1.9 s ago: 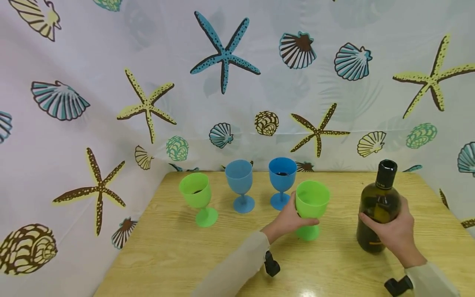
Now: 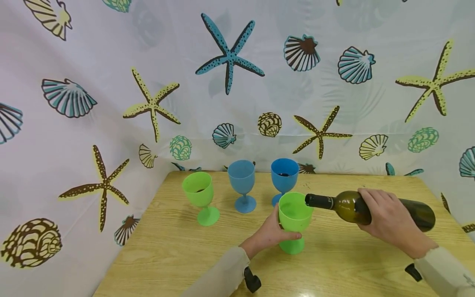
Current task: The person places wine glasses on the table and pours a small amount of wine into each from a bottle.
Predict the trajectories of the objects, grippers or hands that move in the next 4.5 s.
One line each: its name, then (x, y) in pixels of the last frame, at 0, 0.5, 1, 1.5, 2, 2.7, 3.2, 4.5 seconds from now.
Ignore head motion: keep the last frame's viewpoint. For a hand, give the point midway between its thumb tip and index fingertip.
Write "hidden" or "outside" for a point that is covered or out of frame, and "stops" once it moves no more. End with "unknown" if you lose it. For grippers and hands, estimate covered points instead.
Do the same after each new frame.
dark green wine bottle: (373, 210) (374, 205) (375, 203) (375, 200) (375, 199) (376, 197) stops
right hand: (330, 200) (335, 200) (334, 198) (333, 197) (333, 195) (333, 193) stops

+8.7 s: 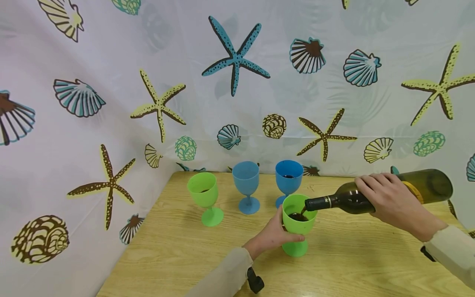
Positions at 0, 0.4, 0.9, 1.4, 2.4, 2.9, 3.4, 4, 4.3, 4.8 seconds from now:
dark green wine bottle: (381, 194) (381, 194) (381, 194) (381, 193) (382, 192) (381, 191) (381, 190) (382, 191) (379, 199) (378, 206)

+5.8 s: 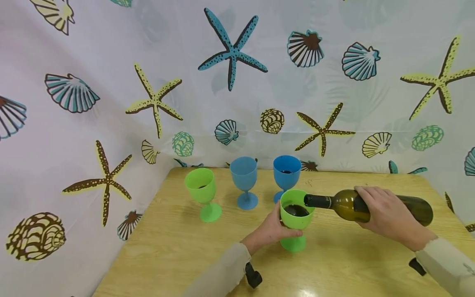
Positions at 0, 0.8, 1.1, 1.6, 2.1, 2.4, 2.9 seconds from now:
dark green wine bottle: (371, 207) (378, 196) (374, 186) (359, 175) (350, 169) (348, 168) (346, 166)
right hand: (333, 201) (346, 185) (346, 172) (335, 162) (327, 157) (324, 157) (323, 156)

